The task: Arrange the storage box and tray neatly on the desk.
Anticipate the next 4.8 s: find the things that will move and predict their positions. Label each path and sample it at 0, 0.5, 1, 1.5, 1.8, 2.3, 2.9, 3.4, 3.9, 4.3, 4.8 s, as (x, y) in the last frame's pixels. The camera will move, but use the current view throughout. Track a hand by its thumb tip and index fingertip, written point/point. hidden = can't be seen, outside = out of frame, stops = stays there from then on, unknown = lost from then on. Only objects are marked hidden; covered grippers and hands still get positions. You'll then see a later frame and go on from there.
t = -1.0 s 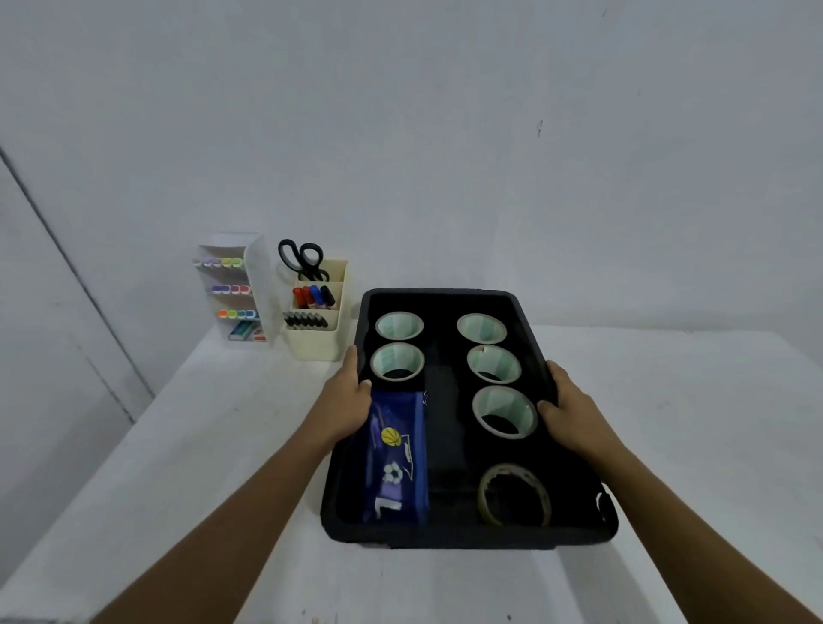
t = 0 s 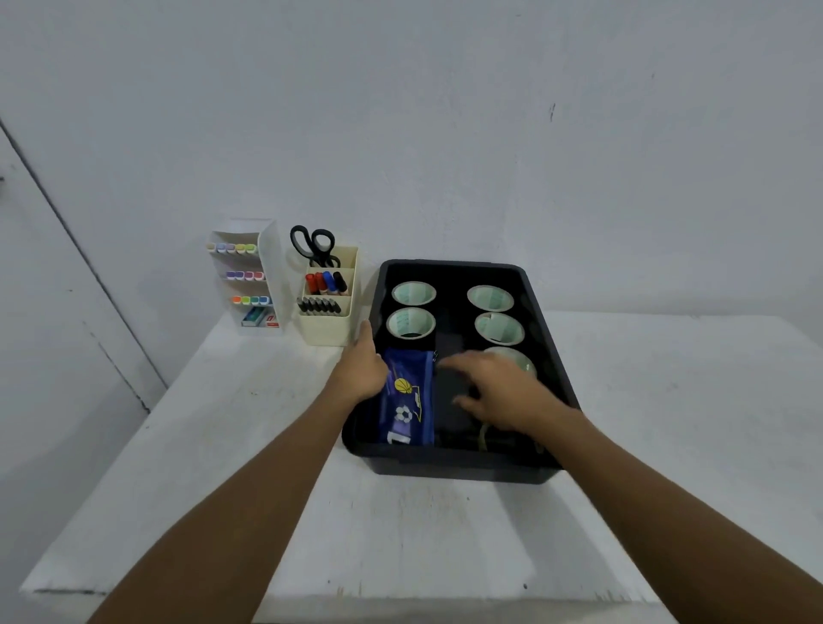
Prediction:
left hand: (373, 357)/(361, 317) (382, 353)/(375, 311) (419, 429)/(416, 396) (424, 358)/(432, 340) (428, 360)/(434, 338) (439, 322)/(430, 303) (440, 323)/(431, 298) (442, 328)/(438, 293) (432, 445)/(434, 395) (404, 433)/(418, 401) (412, 391)/(407, 354)
right hand: (455, 402)/(440, 358) (410, 444)/(401, 393) (483, 444)/(474, 437) (476, 385)/(467, 370) (469, 379)/(466, 367) (471, 333)/(470, 336) (463, 303)/(465, 301) (466, 324)/(464, 299) (481, 443)/(471, 428) (492, 438)/(475, 433) (482, 393)/(480, 373)

